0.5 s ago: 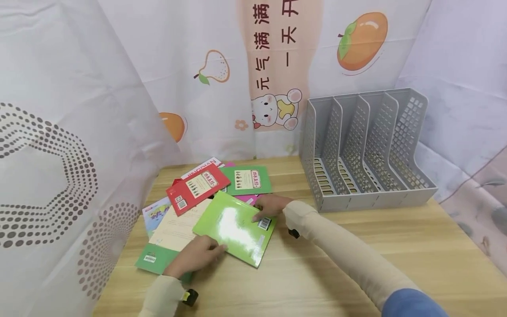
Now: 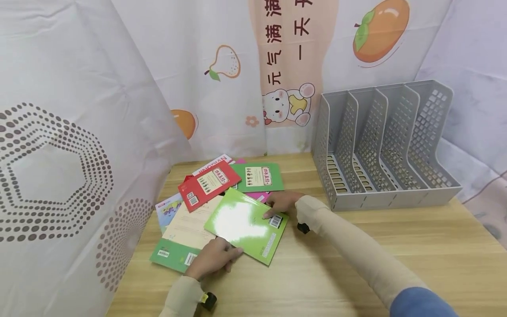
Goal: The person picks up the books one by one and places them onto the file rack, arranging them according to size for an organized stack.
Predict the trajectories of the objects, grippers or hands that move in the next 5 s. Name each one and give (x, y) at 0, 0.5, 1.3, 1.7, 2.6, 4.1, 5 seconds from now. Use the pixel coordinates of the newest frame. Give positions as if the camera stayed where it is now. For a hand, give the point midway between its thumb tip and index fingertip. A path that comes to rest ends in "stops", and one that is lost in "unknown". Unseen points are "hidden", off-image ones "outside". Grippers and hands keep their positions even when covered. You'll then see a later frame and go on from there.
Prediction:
glossy lime green book: (246, 225) (247, 229) (246, 209) (233, 198) (245, 193) (269, 193) (319, 148)
left hand: (241, 260) (240, 253) (245, 228) (238, 221) (251, 217) (263, 216) (282, 214)
right hand: (270, 219) (266, 224) (268, 209) (276, 197) (273, 196) (288, 204) (330, 172)

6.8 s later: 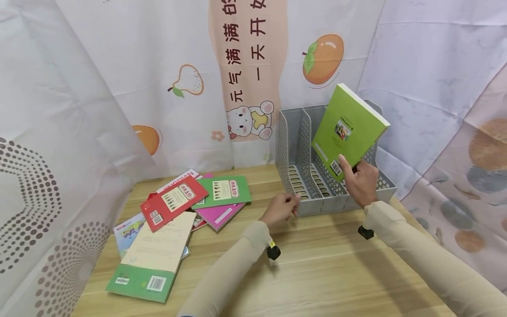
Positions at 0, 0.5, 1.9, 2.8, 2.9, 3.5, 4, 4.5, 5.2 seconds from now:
glossy lime green book: (347, 134) (348, 138) (325, 149) stops
left hand: (305, 204) (305, 205) (305, 205) (305, 205) (304, 205) (279, 194) (251, 189) (234, 187) (217, 193)
right hand: (349, 156) (353, 161) (332, 174) (333, 173) (333, 173) (318, 166) (303, 162) (285, 168) (266, 180)

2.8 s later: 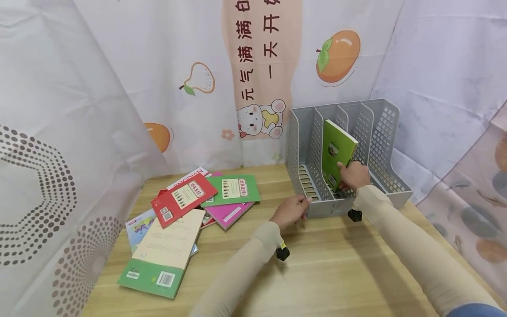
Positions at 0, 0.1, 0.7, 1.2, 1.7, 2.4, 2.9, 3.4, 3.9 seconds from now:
left hand: (315, 207) (314, 207) (289, 195) (261, 189) (243, 187) (226, 192) (215, 197) (197, 204) (170, 222)
right hand: (345, 174) (345, 175) (330, 168) (314, 163) (295, 169) (276, 180) (264, 186) (252, 195) (245, 206)

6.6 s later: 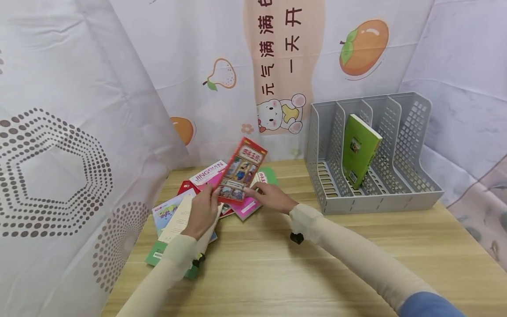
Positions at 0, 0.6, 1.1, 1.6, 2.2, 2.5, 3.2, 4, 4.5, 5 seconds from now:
red book with cream label: (241, 172) (253, 174) (251, 176) (257, 171) (287, 156) (304, 151) (339, 142) (365, 140) (350, 144) (337, 147)
left hand: (222, 193) (252, 198) (235, 198) (241, 198) (254, 200) (259, 200) (283, 201) (329, 203) (333, 205) (334, 204)
right hand: (251, 193) (260, 182) (262, 188) (268, 186) (295, 173) (311, 169) (343, 164) (364, 164) (352, 163) (341, 166)

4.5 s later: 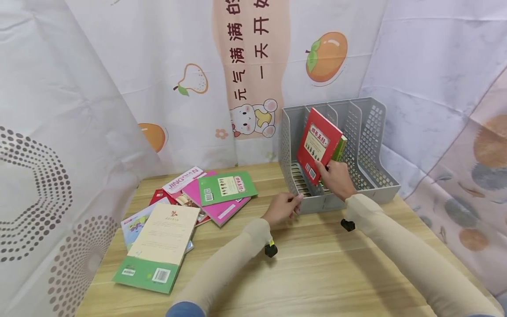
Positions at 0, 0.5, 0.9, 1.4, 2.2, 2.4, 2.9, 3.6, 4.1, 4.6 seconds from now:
red book with cream label: (318, 145) (307, 149) (303, 154) stops
left hand: (307, 204) (307, 203) (307, 204) (307, 203) (278, 191) (265, 191) (243, 192) (220, 198) (219, 200) (218, 206)
right hand: (322, 163) (312, 167) (313, 167) (312, 173) (297, 171) (289, 168) (269, 174) (259, 183) (262, 185) (264, 189)

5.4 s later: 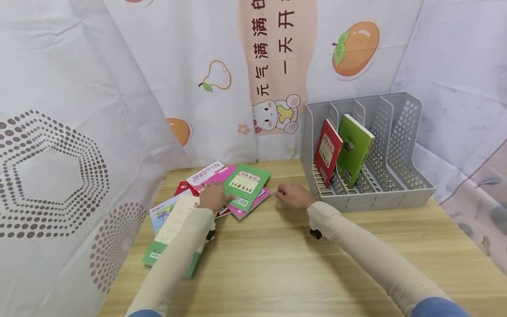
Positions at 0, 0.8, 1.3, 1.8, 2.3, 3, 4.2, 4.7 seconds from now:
green book with cream label: (246, 186) (244, 190) (246, 171) (250, 171) (254, 173) (276, 151) (326, 137) (348, 135)
left hand: (233, 200) (227, 198) (230, 191) (234, 193) (237, 192) (257, 195) (299, 204) (318, 199)
right hand: (280, 195) (284, 199) (272, 197) (265, 201) (264, 197) (281, 176) (320, 163) (338, 160)

